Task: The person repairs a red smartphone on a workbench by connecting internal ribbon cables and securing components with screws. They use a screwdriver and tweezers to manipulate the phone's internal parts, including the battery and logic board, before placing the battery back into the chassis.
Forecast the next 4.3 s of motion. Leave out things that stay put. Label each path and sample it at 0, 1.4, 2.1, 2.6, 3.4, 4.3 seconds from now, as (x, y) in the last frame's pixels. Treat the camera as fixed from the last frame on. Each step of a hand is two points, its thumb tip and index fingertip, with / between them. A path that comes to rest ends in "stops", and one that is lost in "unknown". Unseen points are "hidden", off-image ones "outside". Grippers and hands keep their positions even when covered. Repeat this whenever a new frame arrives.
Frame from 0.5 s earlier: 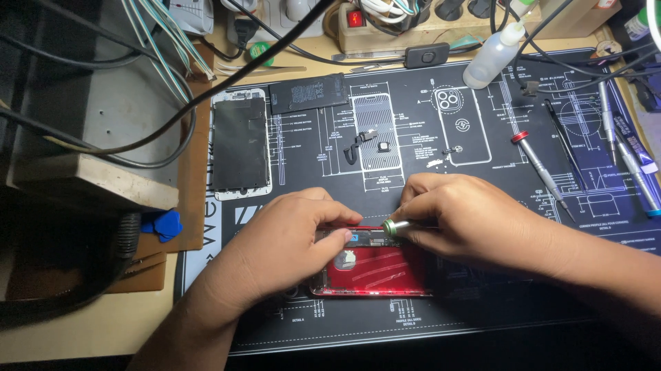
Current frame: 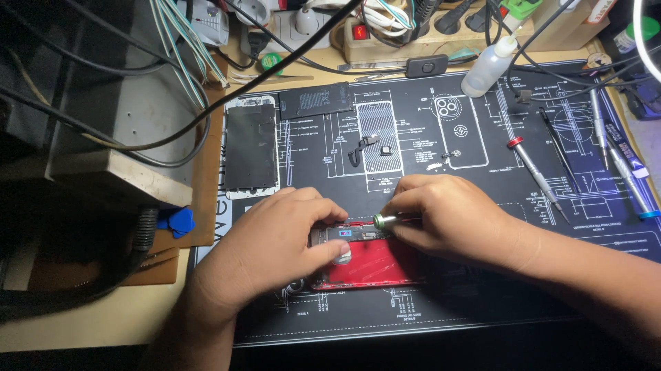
green-capped screwdriver: (398, 220) (506, 130) (537, 130) stops
black phone battery: (316, 101) (317, 101) (379, 175) (382, 242) (375, 262) (367, 260)
red smartphone chassis: (367, 256) (382, 255) (382, 255) (382, 255) (382, 255) (374, 249)
left hand: (342, 248)/(345, 222) (299, 119)/(295, 89) (333, 187)/(336, 182) (355, 253)/(345, 265) (359, 290)/(350, 270) (360, 296)/(350, 268)
right hand: (390, 228)/(385, 220) (507, 142)/(529, 142) (437, 187)/(413, 169) (428, 240)/(405, 222) (415, 264)/(407, 246) (406, 275)/(382, 235)

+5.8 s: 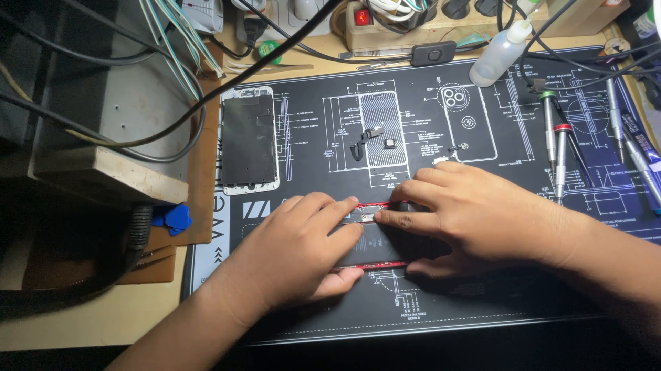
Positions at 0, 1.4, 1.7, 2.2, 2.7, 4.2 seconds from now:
black phone battery: (370, 243) (372, 229) (370, 230) (368, 230) (368, 229) (362, 231)
red smartphone chassis: (372, 236) (384, 214) (380, 214) (378, 213) (375, 212) (364, 227)
left hand: (355, 270)/(348, 234) (365, 255)/(373, 202) (362, 255)/(360, 209) (363, 255)/(355, 213) (363, 256)/(357, 215) (283, 148)/(218, 137)
right hand: (407, 273)/(377, 214) (405, 256)/(387, 202) (403, 254)/(385, 203) (401, 254)/(375, 197) (397, 254)/(375, 202) (386, 260)/(365, 182)

